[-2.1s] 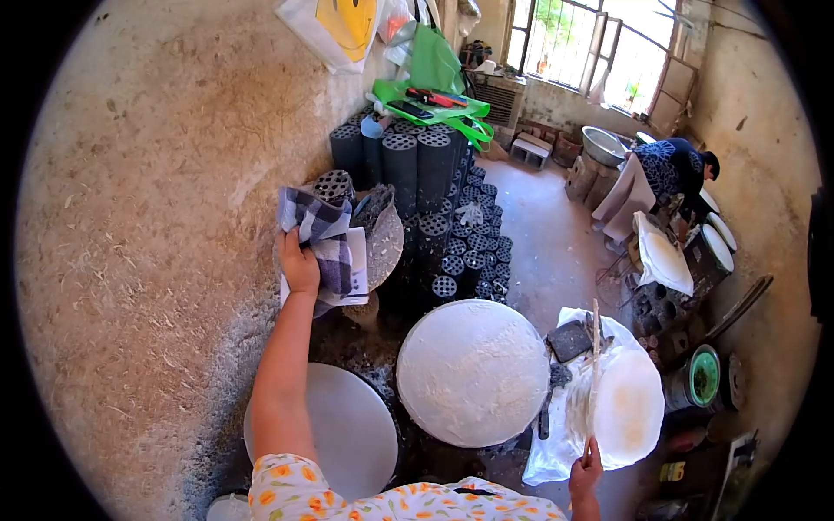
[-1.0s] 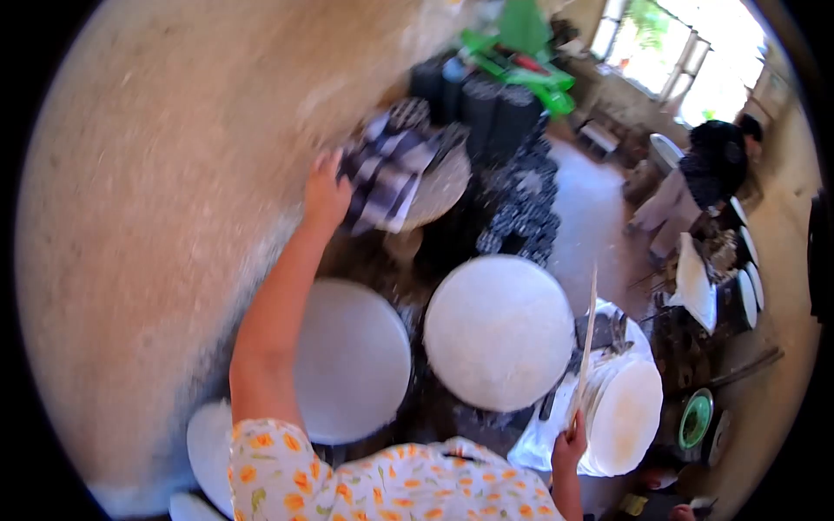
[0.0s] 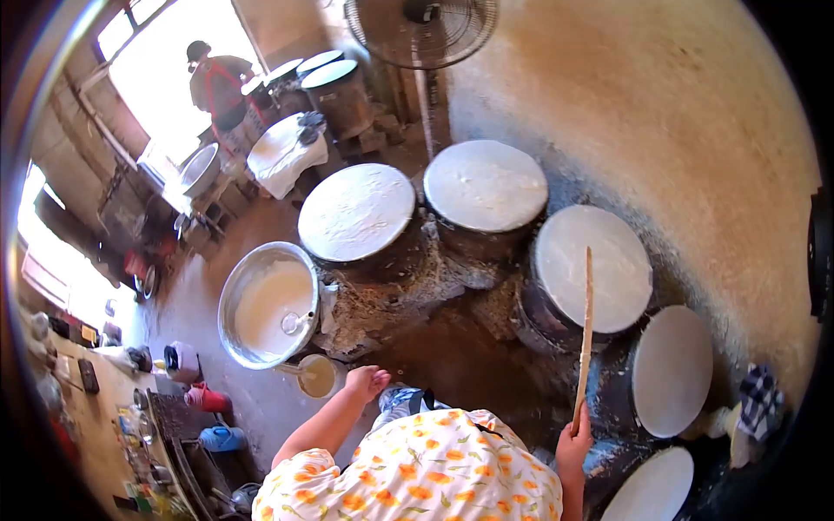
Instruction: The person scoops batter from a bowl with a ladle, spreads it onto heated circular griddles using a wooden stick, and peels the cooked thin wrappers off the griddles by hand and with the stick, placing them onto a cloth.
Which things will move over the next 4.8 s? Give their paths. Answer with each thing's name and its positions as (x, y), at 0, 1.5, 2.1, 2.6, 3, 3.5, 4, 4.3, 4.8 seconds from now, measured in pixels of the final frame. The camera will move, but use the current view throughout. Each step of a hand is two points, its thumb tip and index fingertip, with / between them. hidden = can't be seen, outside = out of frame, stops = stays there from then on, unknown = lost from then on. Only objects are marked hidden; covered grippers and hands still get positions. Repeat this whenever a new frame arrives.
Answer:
long flat wooden stick: (586, 341) (398, 233) (383, 233) (350, 227) (343, 233) (330, 238) (451, 252) (630, 330) (677, 427)
metal ladle with wooden handle: (298, 322) (261, 313) (221, 284) (146, 274) (165, 291) (191, 250) (349, 179) (651, 280) (733, 390)
left hand: (374, 366)/(379, 367) (283, 331)/(281, 332) (237, 307)/(239, 305) (163, 313)/(168, 307) (187, 333)/(194, 324) (213, 286)/(217, 284) (341, 220)/(344, 223) (581, 288)/(583, 294) (682, 387)/(684, 389)
right hand: (572, 426)/(584, 404) (410, 296)/(407, 270) (403, 297)/(399, 272) (389, 282)/(377, 260) (386, 285)/(373, 264) (373, 294)/(356, 271) (455, 350)/(455, 317) (577, 415)/(605, 392) (613, 469)/(642, 459)

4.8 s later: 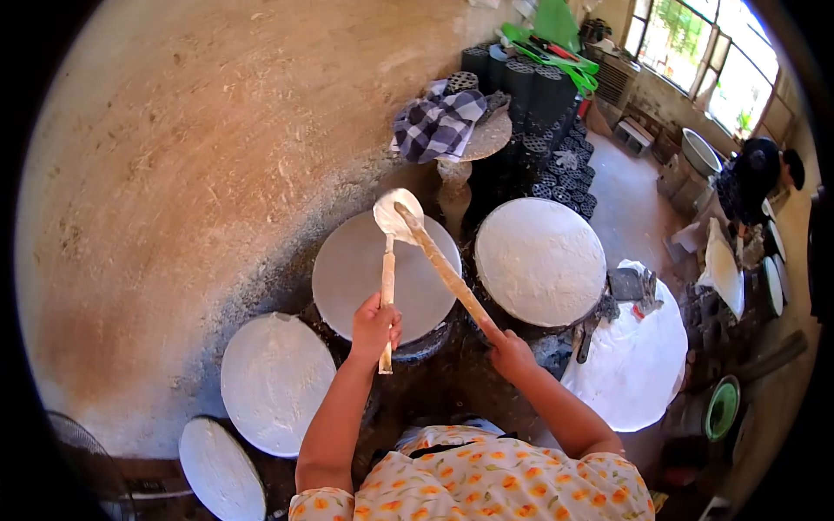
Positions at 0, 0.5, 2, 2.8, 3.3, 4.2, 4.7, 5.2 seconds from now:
long flat wooden stick: (448, 274) (441, 274) (391, 284) (386, 261) (367, 283) (391, 309) (417, 300) (416, 327)
metal ladle with wooden handle: (388, 274) (354, 224) (300, 268) (295, 272) (277, 284) (283, 327) (292, 351) (296, 356)
left hand: (392, 309)/(395, 305) (333, 270)/(336, 246) (298, 300)/(307, 296) (287, 305)/(299, 296) (279, 321)/(286, 314) (295, 372)/(301, 362) (307, 394)/(311, 386) (304, 399)/(311, 394)
right hand: (496, 351)/(484, 319) (490, 375)/(481, 347) (437, 339)/(418, 316) (436, 300)/(421, 279) (439, 307)/(414, 294) (474, 303)/(444, 301) (502, 302)/(476, 296) (499, 366)/(481, 355)

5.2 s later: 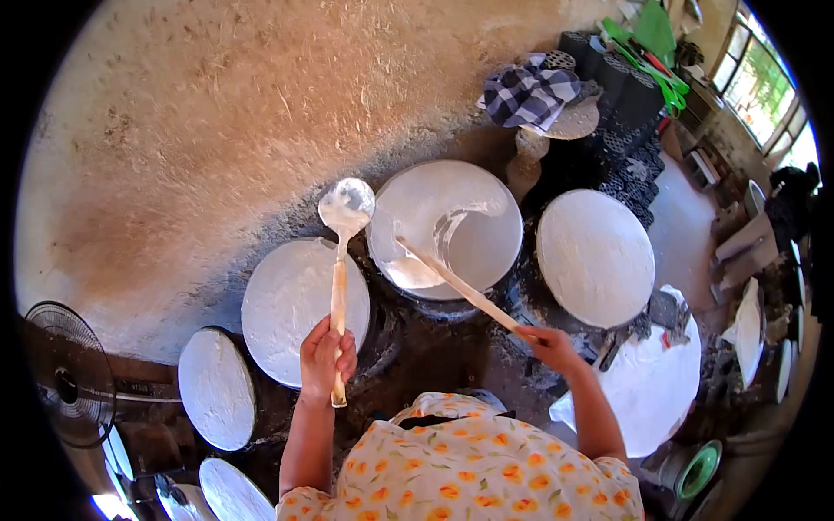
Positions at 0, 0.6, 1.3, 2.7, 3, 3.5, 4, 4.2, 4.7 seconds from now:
long flat wooden stick: (463, 287) (405, 296) (468, 307) (511, 230) (477, 258) (467, 258) (471, 281) (490, 271) (441, 231)
metal ladle with wooden handle: (340, 284) (290, 322) (326, 305) (353, 286) (374, 285) (379, 289) (383, 261) (393, 280) (352, 318)
left hand: (336, 331)/(345, 327) (286, 365)/(294, 359) (317, 354)/(328, 345) (343, 341)/(355, 325) (360, 336)/(372, 323) (368, 333)/(377, 330) (378, 296)/(382, 295) (390, 314)/(393, 314) (339, 352)/(355, 346)
right hand: (532, 348)/(519, 332) (440, 369)/(433, 349) (496, 378)/(493, 356) (531, 300)/(526, 271) (505, 322)/(493, 292) (501, 320)/(490, 294) (523, 347)/(508, 318) (511, 348)/(504, 317) (495, 338)/(488, 305)

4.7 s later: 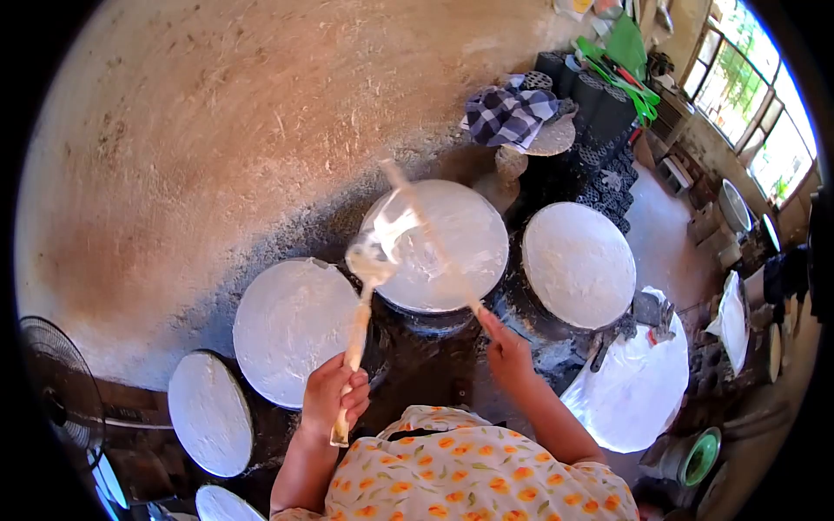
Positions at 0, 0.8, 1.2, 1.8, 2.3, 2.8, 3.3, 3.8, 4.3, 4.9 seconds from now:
long flat wooden stick: (438, 245) (433, 268) (419, 314) (477, 260) (334, 363) (219, 434) (207, 427) (213, 442) (223, 476) (270, 486)
metal ladle with wooden handle: (360, 331) (347, 326) (332, 324) (178, 435) outside outside outside outside outside outside
left hand: (349, 365)/(363, 358) (333, 365)/(347, 354) (321, 361)/(334, 346) (200, 479)/(201, 453) outside outside outside outside outside outside
right hand: (494, 344)/(486, 312) (489, 329)/(471, 303) (482, 368)/(467, 345) (503, 320)/(495, 290) (413, 390)/(385, 373) (267, 441)/(243, 434) (247, 429)/(233, 425) (261, 445)/(242, 442) (267, 466)/(245, 470) (320, 465)/(293, 477)

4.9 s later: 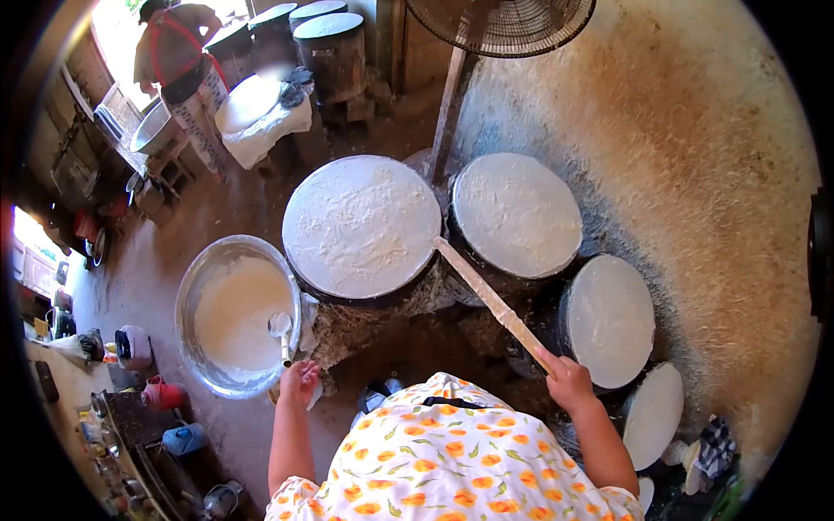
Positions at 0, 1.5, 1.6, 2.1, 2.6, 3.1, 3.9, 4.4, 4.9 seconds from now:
long flat wooden stick: (496, 305) (422, 328) (429, 332) (441, 332) (375, 295) (352, 282) (464, 305) (495, 276) (441, 245)
thin round white wrapper: (361, 227) (361, 223) (361, 223) (363, 204) (356, 208) (352, 198) (360, 149) (357, 231) (366, 232)
left hand: (302, 361)/(309, 363) (325, 280)/(328, 259) (332, 275)/(335, 266) (329, 237)/(327, 237) (337, 255)/(334, 253) (335, 235)/(335, 234) (322, 137)/(325, 127) (417, 226)/(406, 217) (363, 278)/(355, 262)
right hand: (549, 376)/(538, 350) (488, 377)/(469, 358) (494, 383)/(476, 365) (501, 399)/(486, 376) (438, 333)/(408, 318) (406, 330)/(385, 307) (502, 383)/(495, 357) (513, 362)/(515, 333) (481, 324)/(473, 291)

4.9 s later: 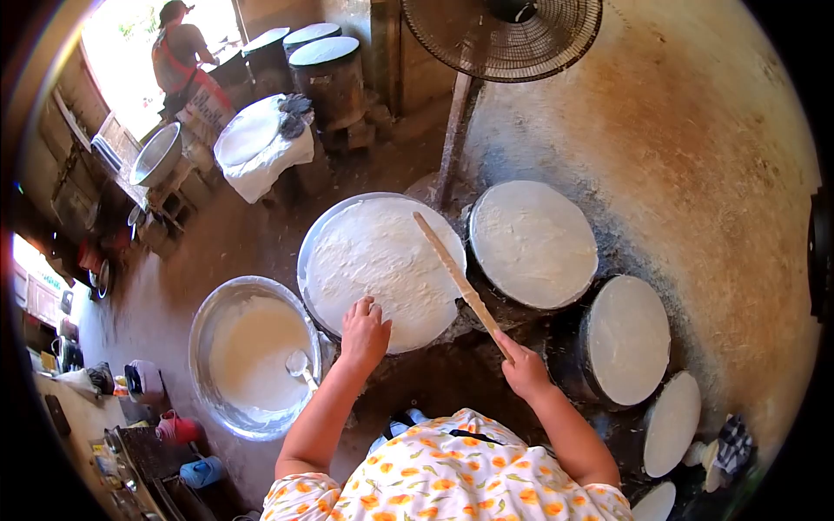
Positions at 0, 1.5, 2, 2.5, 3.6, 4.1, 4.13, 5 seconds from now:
long flat wooden stick: (464, 287) (423, 263) (433, 328) (463, 313) (547, 377) (578, 516) outside outside
thin round white wrapper: (384, 274) (381, 275) (386, 276) (386, 274) (439, 221) outside outside outside
left hand: (387, 325)/(378, 309) (383, 331)/(375, 315) (387, 339)/(375, 314) (388, 359)/(390, 323) (375, 218)/(379, 217) (565, 519)/outside outside outside
right hand: (507, 361)/(499, 331) (468, 332)/(450, 301) (494, 391)/(479, 365) (504, 390)/(496, 361) (525, 460)/(539, 437) outside outside outside

